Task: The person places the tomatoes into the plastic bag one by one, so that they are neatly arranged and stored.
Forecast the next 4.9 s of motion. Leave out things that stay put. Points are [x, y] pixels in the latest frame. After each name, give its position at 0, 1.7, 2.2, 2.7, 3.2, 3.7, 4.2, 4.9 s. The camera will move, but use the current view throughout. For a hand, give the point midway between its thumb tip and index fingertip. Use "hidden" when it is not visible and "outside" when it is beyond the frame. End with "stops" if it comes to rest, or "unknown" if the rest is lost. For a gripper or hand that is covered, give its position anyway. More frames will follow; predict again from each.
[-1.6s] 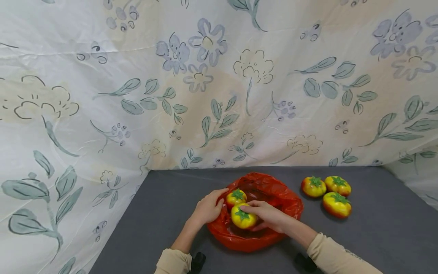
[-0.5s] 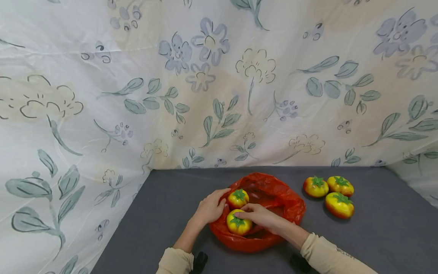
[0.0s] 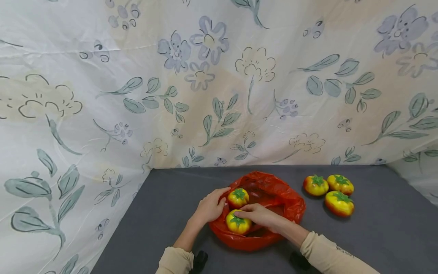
right hand: [237, 214] [278, 181] [300, 176] [319, 175] [336, 176] [352, 179] [362, 186] [360, 197]

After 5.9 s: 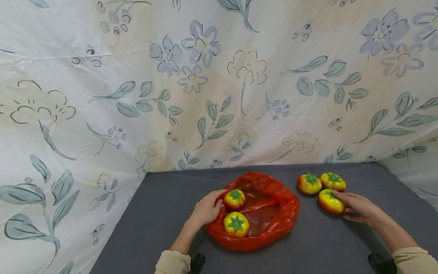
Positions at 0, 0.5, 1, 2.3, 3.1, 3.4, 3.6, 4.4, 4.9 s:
yellow-red tomato with green stem: [332, 202] [332, 202] [330, 201] [329, 201] [330, 196] [328, 193] [327, 192] [304, 186] [292, 184]
right hand: [342, 194] [343, 195] [340, 195] [337, 195] [337, 191] [335, 188] [333, 187] [308, 179] [296, 177]

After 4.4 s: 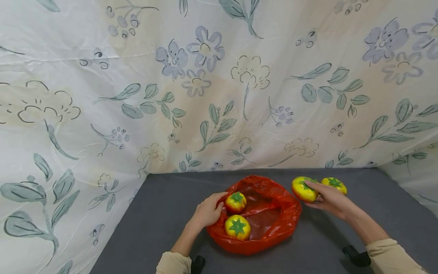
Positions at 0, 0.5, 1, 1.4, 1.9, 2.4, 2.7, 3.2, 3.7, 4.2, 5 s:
yellow-red tomato with green stem: [305, 190] [294, 187] [283, 187] [271, 190] [262, 194] [256, 197] stops
right hand: [310, 183] [298, 180] [286, 181] [273, 185] [264, 189] [258, 193] [257, 193] [256, 193] [257, 192] [257, 193] [262, 189]

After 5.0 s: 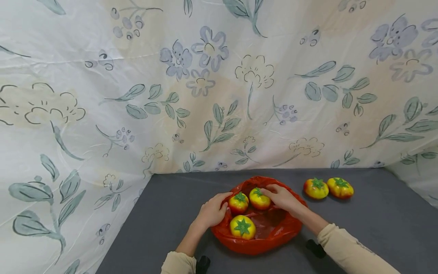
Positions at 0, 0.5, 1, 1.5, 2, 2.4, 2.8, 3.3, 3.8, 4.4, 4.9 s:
right hand: [266, 190] [269, 184] [279, 176] [293, 171] [305, 168] [317, 164] [325, 162] [337, 164] [345, 165] [356, 167] [361, 171]

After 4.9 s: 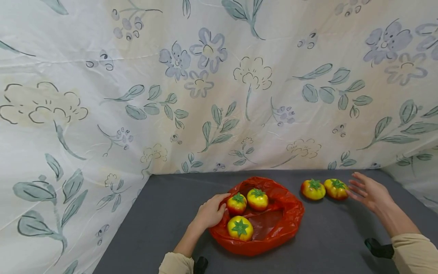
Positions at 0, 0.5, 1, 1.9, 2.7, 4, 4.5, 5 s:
right hand: [357, 172] [361, 175] [360, 179] [357, 182] [347, 182] [343, 184] stops

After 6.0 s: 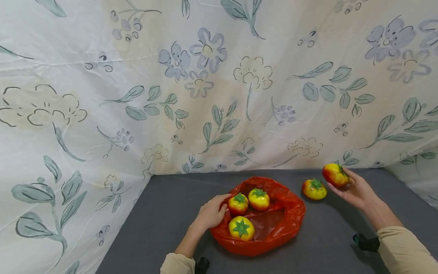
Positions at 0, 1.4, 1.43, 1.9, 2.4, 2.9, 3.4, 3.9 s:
yellow-red tomato with green stem: [336, 176] [319, 174] [318, 174] [310, 174] [297, 176] [289, 183] [283, 188] [278, 195]
right hand: [343, 169] [324, 166] [323, 166] [314, 167] [300, 169] [290, 176] [284, 181] [279, 187]

